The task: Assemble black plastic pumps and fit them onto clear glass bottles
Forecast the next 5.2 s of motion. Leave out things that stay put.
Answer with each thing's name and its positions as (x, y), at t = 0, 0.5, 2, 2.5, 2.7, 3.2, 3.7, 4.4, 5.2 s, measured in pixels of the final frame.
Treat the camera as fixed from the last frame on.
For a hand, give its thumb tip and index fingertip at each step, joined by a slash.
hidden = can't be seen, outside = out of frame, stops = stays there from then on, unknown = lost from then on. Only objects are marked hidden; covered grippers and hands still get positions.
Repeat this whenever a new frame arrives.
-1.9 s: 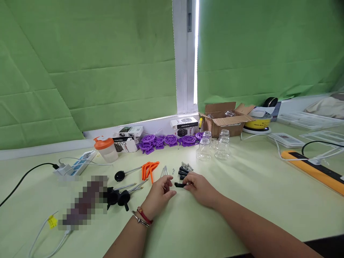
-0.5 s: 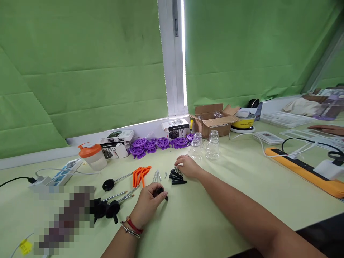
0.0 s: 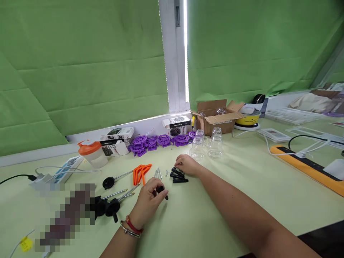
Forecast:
small metal spring: hidden hidden hidden (187, 167) (187, 167) (171, 180) (169, 181) (167, 183) hidden
right hand: (177, 166)/(174, 168) (178, 167)/(175, 169) (167, 188)/(163, 188) (187, 165)/(187, 165) (189, 169)/(189, 168) (173, 175)/(172, 176) (169, 187)/(169, 186) (166, 179)/(168, 178) (168, 189)/(162, 191)

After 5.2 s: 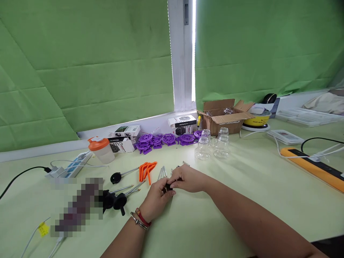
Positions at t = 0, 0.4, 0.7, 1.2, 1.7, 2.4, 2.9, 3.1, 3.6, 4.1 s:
black plastic pump body: (168, 188) (170, 189) (168, 190) (156, 201) (151, 202) hidden hidden hidden hidden hidden
left hand: (175, 191)/(174, 189) (174, 192)/(170, 182) (173, 192)/(169, 185) (159, 201)/(157, 195) (152, 200)/(151, 193) (166, 185)/(165, 185) (166, 186)/(164, 185) (166, 186)/(165, 187) stops
right hand: (173, 187)/(168, 188) (177, 189)/(166, 186) (182, 175)/(173, 170) (188, 165)/(187, 166) (186, 168)/(181, 170) (186, 169)/(183, 171) (186, 168)/(184, 170) (186, 169)/(184, 172) (185, 166)/(184, 168) (193, 180)/(192, 185)

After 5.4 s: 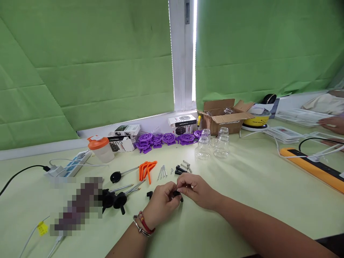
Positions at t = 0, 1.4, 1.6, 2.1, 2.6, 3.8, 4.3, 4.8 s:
black plastic pump body: (177, 195) (176, 191) (176, 191) (176, 191) (177, 192) (165, 195) (161, 199) (157, 201)
small metal spring: (190, 170) (190, 170) (194, 171) (197, 167) (179, 184) hidden hidden hidden
left hand: (179, 196)/(179, 197) (179, 194)/(179, 194) (178, 194)/(179, 193) (179, 194)/(180, 193) (179, 194)/(181, 194) (168, 191)/(169, 189) (162, 192)/(163, 191) (156, 193)/(158, 192)
right hand: (181, 188)/(181, 191) (196, 174)/(195, 174) (197, 174)/(196, 173) (196, 169)/(193, 169) (182, 182)/(179, 182) (182, 186)/(175, 186) (188, 174)/(186, 174) (186, 177)/(185, 177)

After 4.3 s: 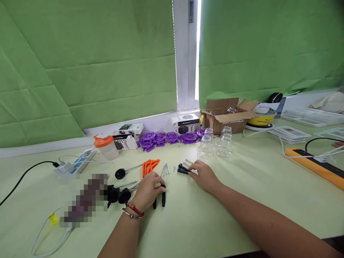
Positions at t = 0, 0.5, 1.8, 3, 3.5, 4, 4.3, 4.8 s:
black plastic pump body: (183, 171) (183, 172) (174, 186) stops
small metal spring: (189, 161) (189, 161) (189, 161) (189, 161) (189, 161) (187, 163) (189, 160) (182, 173)
left hand: (165, 188)/(166, 187) (159, 189)/(161, 189) (178, 188)/(178, 190) stops
right hand: (191, 172)/(189, 172) (189, 175)/(187, 174) (186, 165)/(183, 165) (177, 184)/(173, 188) (191, 161)/(189, 160) (192, 164)/(188, 164) (193, 162)/(190, 163) (184, 171)/(179, 175)

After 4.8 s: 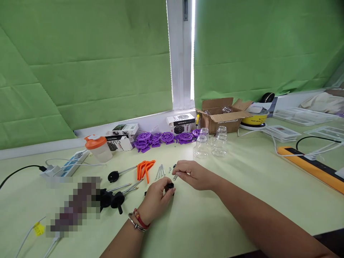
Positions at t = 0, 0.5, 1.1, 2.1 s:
black plastic pump body: (169, 186) (170, 186) (169, 187) (160, 195)
left hand: (173, 189)/(173, 190) (173, 189)/(174, 187) (173, 189)/(173, 190) (164, 189)/(163, 189)
right hand: (179, 173)/(173, 177) (173, 179)/(167, 184) (175, 183)/(171, 184) (187, 164)/(185, 165)

